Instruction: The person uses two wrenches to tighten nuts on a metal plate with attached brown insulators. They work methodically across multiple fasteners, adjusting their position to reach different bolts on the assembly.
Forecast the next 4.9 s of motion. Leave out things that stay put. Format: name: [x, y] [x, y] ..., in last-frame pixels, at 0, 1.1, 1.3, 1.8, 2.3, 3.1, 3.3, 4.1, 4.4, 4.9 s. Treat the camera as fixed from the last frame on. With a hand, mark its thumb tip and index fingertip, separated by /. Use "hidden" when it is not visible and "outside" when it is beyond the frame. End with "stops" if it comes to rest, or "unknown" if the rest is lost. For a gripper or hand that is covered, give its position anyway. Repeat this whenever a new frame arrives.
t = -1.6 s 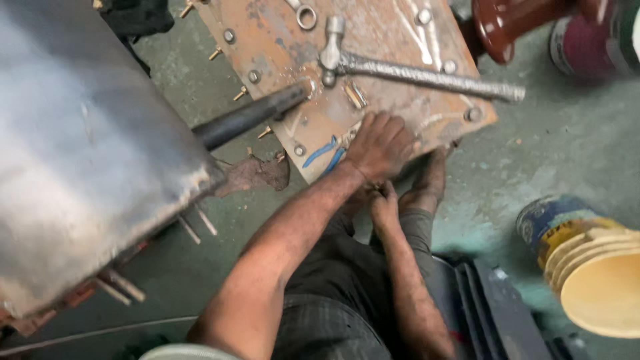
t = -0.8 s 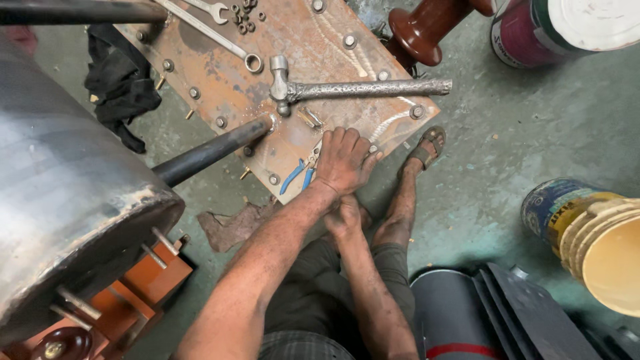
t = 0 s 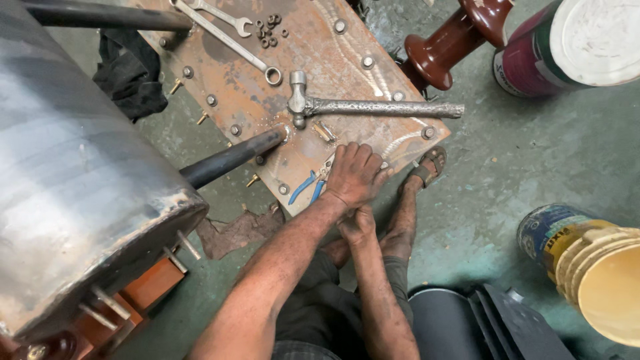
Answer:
left hand: [388, 174]/[378, 165] [379, 175]/[368, 166] [380, 176]/[369, 167] [380, 177]/[370, 168] [380, 177]/[370, 168] [379, 180]/[374, 173] [380, 179]/[374, 173] [385, 182]/[378, 169] [387, 181]/[380, 173] [384, 188]/[382, 178]

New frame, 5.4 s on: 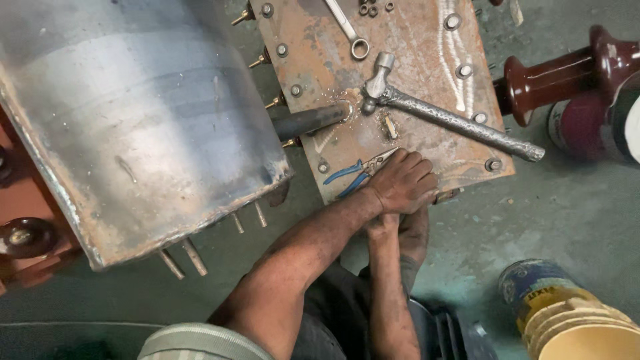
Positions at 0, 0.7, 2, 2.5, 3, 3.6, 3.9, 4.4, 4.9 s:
left hand: [429, 197]/[429, 184] [431, 195]/[429, 186] [320, 163]/[325, 170] [338, 180]/[340, 185] [345, 225]/[350, 215] [349, 200]/[338, 180] [351, 198]/[341, 174] stops
right hand: [393, 188]/[381, 173] [391, 193]/[378, 179] [362, 174]/[355, 166] [356, 180]/[346, 174] [369, 199]/[370, 196] [376, 210]/[372, 204] [353, 189]/[349, 179] [357, 194]/[353, 182] [357, 185]/[353, 174]

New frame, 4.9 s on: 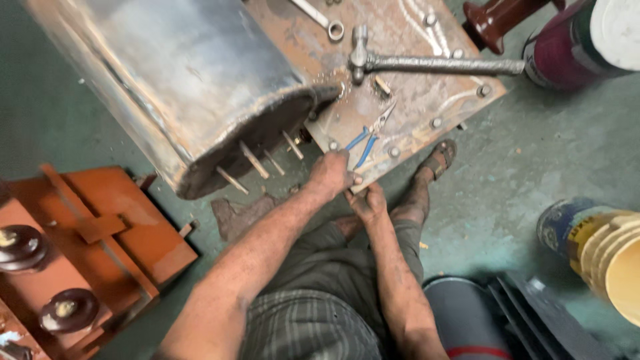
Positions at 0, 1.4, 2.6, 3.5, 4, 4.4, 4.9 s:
left hand: [358, 179]/[344, 162] [355, 177]/[340, 160] [353, 180]/[337, 164] [355, 181]/[337, 167] [354, 180]/[336, 167] [352, 179]/[335, 165] [394, 202]/[397, 180]
right hand: [362, 171]/[355, 163] [357, 170]/[348, 162] [354, 175]/[347, 168] [356, 173]/[349, 166] [355, 175]/[348, 167] [355, 171]/[349, 165] [337, 179]/[341, 157]

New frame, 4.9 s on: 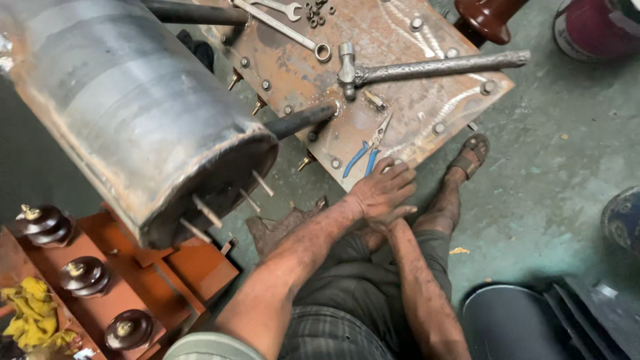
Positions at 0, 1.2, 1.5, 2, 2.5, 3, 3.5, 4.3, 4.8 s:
ball-peen hammer: [428, 68] [428, 68] [428, 68] [428, 68] [428, 68] [428, 68] [428, 68] [412, 88] [362, 85]
left hand: [409, 212]/[411, 188] [414, 220]/[419, 191] [403, 189]/[392, 163] [352, 140]/[357, 131] [343, 156]/[346, 151] [354, 190]/[342, 193] [391, 135]/[386, 135] [434, 83]/[413, 105] [375, 83]/[360, 99]
right hand: [353, 191]/[354, 169] [415, 186]/[413, 174] [418, 186]/[412, 192] [509, 192]/[504, 205] [434, 132]/[448, 136] [324, 48]/[309, 16] [333, 55]/[325, 45] [304, 61]/[289, 39] [306, 28]/[299, 17]

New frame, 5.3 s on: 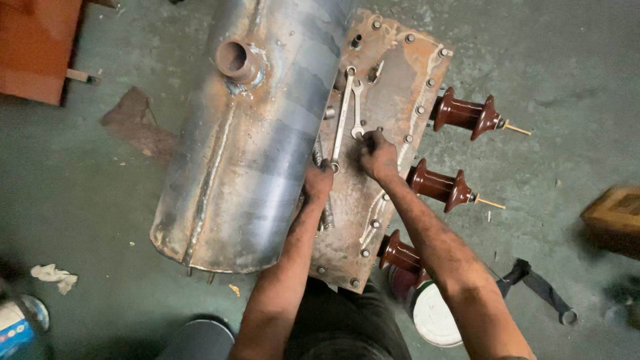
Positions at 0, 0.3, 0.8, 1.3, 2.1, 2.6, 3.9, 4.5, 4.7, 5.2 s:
ball-peen hammer: [322, 170] [318, 157] [313, 157] [313, 157] [313, 157] [313, 157] hidden hidden hidden hidden
long ring wrench: [342, 118] [342, 118] [343, 114] [351, 117] [513, 293] [560, 294] [561, 52] outside outside [363, 52]
short open-end wrench: [358, 109] [356, 106] [385, 150] [440, 312] [508, 287] [535, 293] [465, 94] [427, 91] stops
left hand: [329, 155]/[305, 141] [322, 163]/[303, 149] [341, 161]/[328, 140] [351, 150]/[339, 137] [458, 285]/[455, 271] [507, 261]/[508, 260] [432, 87]/[424, 84] [404, 102]/[388, 105] [404, 95]/[391, 98] [409, 111]/[412, 108]
right hand: [365, 147]/[366, 136] [350, 117]/[360, 107] [382, 142]/[378, 136] [433, 307]/[438, 296] [475, 271]/[461, 268] [518, 289]/[501, 285] [557, 40]/[551, 64] outside [414, 9]/[410, 4] [372, 61]/[363, 64]

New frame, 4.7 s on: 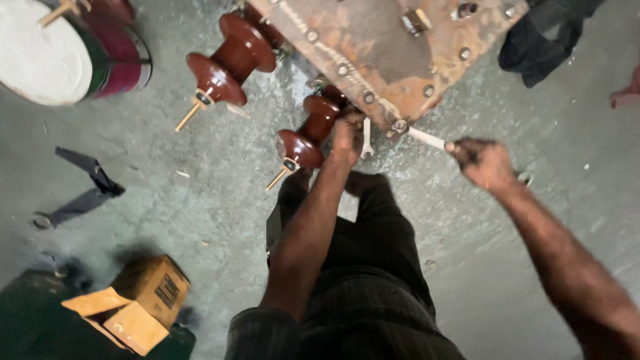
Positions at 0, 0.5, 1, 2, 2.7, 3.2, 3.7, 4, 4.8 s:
long ring wrench: [460, 151] [440, 75] [354, 167] [431, 91] [357, 169] [431, 93] [402, 152] [361, 167] [428, 119]
left hand: [365, 113]/[368, 97] [345, 113]/[347, 118] [340, 113]/[353, 114] [359, 104]/[357, 101] [363, 104]/[366, 103] [360, 115]/[357, 109] [361, 109]/[359, 103] [363, 108]/[364, 99] [357, 104]/[354, 97]
right hand: [450, 150]/[455, 150] [421, 87]/[422, 78] [356, 174]/[349, 175] [426, 101]/[428, 92] [354, 182]/[348, 192] [435, 92]/[433, 92] [393, 143]/[387, 143] [363, 173]/[356, 176] [435, 118]/[450, 134]

